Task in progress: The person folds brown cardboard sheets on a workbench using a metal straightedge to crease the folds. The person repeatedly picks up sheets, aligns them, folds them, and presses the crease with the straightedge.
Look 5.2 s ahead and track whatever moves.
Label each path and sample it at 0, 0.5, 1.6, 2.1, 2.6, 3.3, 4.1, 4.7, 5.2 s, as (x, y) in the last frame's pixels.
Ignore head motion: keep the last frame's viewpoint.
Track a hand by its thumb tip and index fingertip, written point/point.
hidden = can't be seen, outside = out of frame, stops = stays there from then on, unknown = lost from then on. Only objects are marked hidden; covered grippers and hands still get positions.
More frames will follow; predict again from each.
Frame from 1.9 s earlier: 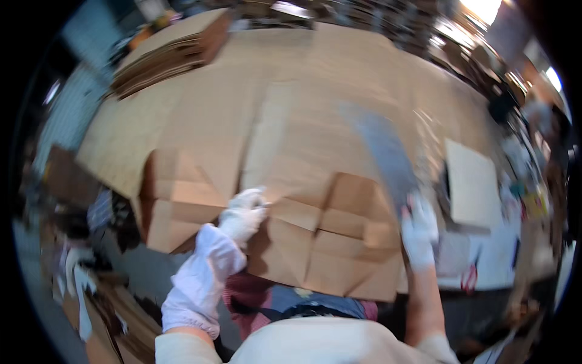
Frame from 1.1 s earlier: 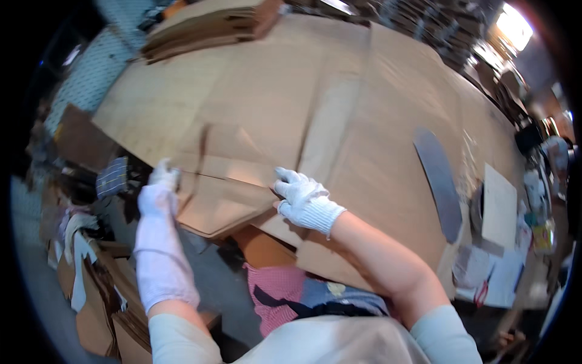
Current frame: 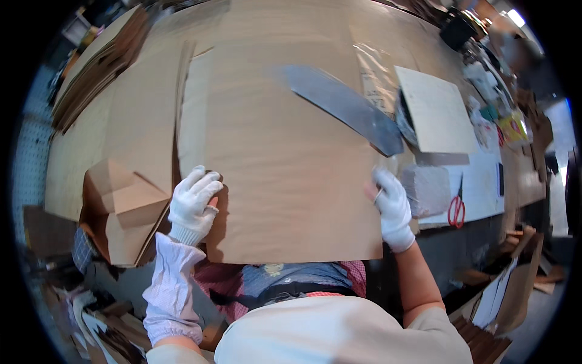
brown paper bag sheet: (286, 127) (280, 119) (280, 119) (281, 117) (276, 113) (291, 129) (282, 127) stops
left hand: (209, 203)/(219, 182) (213, 182)/(209, 191) (285, 200)/(284, 155) (255, 151)/(243, 122) (244, 186)/(238, 149) (318, 229)/(326, 203) (298, 161)/(296, 127) (233, 211)/(230, 176) (256, 222)/(245, 178)
right hand: (368, 196)/(368, 184) (364, 175)/(366, 175) (276, 184)/(278, 144) (352, 183)/(355, 156) (288, 203)/(284, 161) (404, 203)/(367, 178) (330, 203)/(337, 166) (303, 183)/(312, 144) (327, 153)/(334, 129)

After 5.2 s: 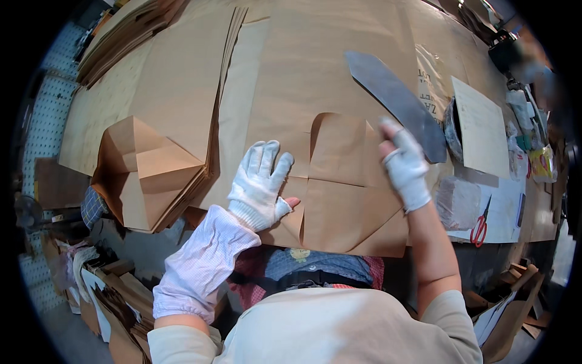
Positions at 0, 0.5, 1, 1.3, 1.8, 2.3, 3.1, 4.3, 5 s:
metal straightedge with pointed ends: (397, 103) (353, 132) (318, 180) (309, 180) (340, 185) (330, 182) (340, 162) (366, 114) (388, 115)
brown paper bag sheet: (332, 109) (336, 102) (336, 103) (331, 101) (359, 104) (348, 107) (345, 110) (342, 97) (164, 89)
left hand: (289, 204)/(288, 157) (317, 183)/(309, 141) (285, 219)/(282, 186) (277, 218)/(275, 185) (271, 223)/(288, 189) (275, 222)/(291, 199) (295, 170)/(286, 124) (251, 166)/(247, 162) (95, 145)/(95, 142)
right hand: (375, 148)/(383, 125) (407, 136)/(413, 133) (361, 164)/(368, 162) (354, 164)/(359, 158) (336, 204)/(347, 168) (380, 225)/(376, 216) (366, 186)/(394, 159) (413, 144)/(425, 138) (197, 139)/(192, 119)

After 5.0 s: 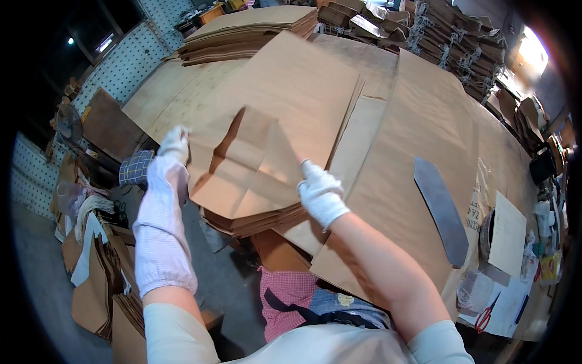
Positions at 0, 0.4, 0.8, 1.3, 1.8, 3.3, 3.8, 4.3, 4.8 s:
brown paper bag sheet: (273, 123) (296, 133) stops
brown paper bag sheet: (400, 173) (400, 173) (428, 208) (435, 214) (424, 193) (436, 195) (452, 202) (450, 217) (441, 209)
left hand: (185, 135)/(185, 133) (183, 158)/(178, 142) (348, 230)/(364, 210) (339, 228)/(358, 212) (341, 207)/(331, 213) (396, 210)/(398, 184) (399, 214)/(399, 190) (365, 290)/(372, 273) (407, 273)/(417, 259)
right hand: (304, 183)/(302, 164) (371, 252)/(380, 226) (442, 272)/(442, 272) (443, 274)/(444, 273) (441, 266)/(440, 268) (428, 271)/(443, 248) (407, 265)/(421, 244) (462, 290)/(445, 264) (420, 278)/(436, 251)

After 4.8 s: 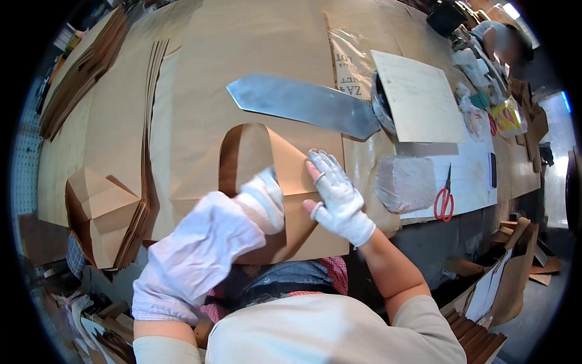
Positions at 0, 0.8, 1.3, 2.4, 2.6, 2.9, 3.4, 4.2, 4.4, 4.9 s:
metal straightedge with pointed ends: (305, 105) (305, 105) (305, 105) (258, 193) (244, 192) (246, 190) (258, 192) (265, 169) (262, 166) (189, 189)
brown paper bag sheet: (255, 118) (251, 119) (246, 116) (250, 116) (251, 113) (252, 112) (264, 106) (259, 105) (260, 104) (257, 109)
left hand: (296, 203)/(302, 180) (152, 200)/(189, 167) (223, 219)/(209, 178) (206, 232)/(175, 199) (221, 235)/(211, 204) (220, 231)/(215, 200) (214, 240)/(218, 207) (228, 191)/(211, 152) (225, 187)/(219, 154) (232, 199)/(233, 165)
right hand: (309, 204)/(313, 163) (286, 195)/(293, 152) (278, 182)/(284, 138) (302, 172)/(309, 167) (289, 168)/(298, 163) (288, 168)/(296, 161) (273, 206)/(273, 174) (301, 189)/(321, 155) (296, 176)/(311, 148) (291, 203)/(294, 167)

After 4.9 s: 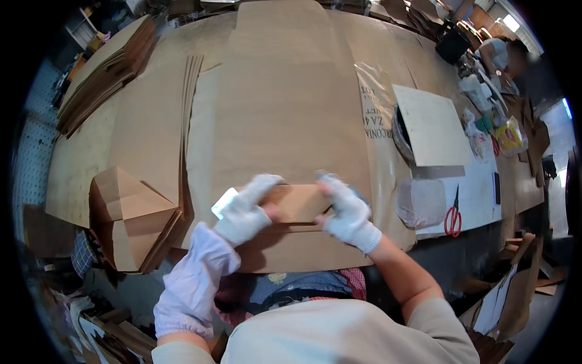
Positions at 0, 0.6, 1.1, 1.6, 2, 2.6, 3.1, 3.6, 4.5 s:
metal straightedge with pointed ends: (226, 202) (344, 126) stops
brown paper bag sheet: (289, 132) (270, 123) (134, 144) (163, 146) (148, 148) stops
left hand: (269, 212)/(271, 182) (211, 198)/(209, 198) (80, 203)/(80, 201) (110, 225)/(107, 220) (166, 217)/(156, 193) (217, 208)/(224, 189) (218, 192)/(216, 203) (219, 183)/(218, 194) (251, 209)/(234, 169)
right hand: (321, 217)/(325, 185) (356, 194)/(362, 182) (183, 182)/(182, 171) (202, 211)/(207, 204) (357, 200)/(369, 181) (366, 197)/(369, 188) (362, 187)/(362, 186) (359, 188)/(367, 163) (331, 193)/(340, 155)

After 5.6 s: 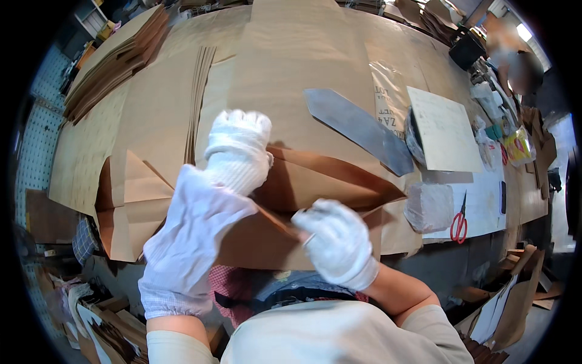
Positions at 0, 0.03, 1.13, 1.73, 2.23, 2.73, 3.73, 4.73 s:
metal straightedge with pointed ends: (359, 127) (359, 127) (359, 127) (359, 127) (359, 127) (359, 127) (291, 204) (294, 198)
brown paper bag sheet: (300, 127) (303, 127) (306, 137) (302, 136) (294, 137) (298, 139) (294, 131) (293, 119)
left hand: (260, 147)/(257, 126) (259, 137)/(258, 118) (329, 195)/(320, 177) (321, 207)/(317, 180) (258, 216)/(248, 182) (272, 229)/(264, 185) (263, 242)/(258, 214) (253, 252)/(256, 218)
right hand: (306, 244)/(302, 230) (304, 253)/(299, 241) (344, 221)/(351, 182) (347, 220)/(355, 186) (317, 194)/(326, 158) (362, 150)/(364, 133) (330, 182)/(335, 181) (304, 209)/(302, 179)

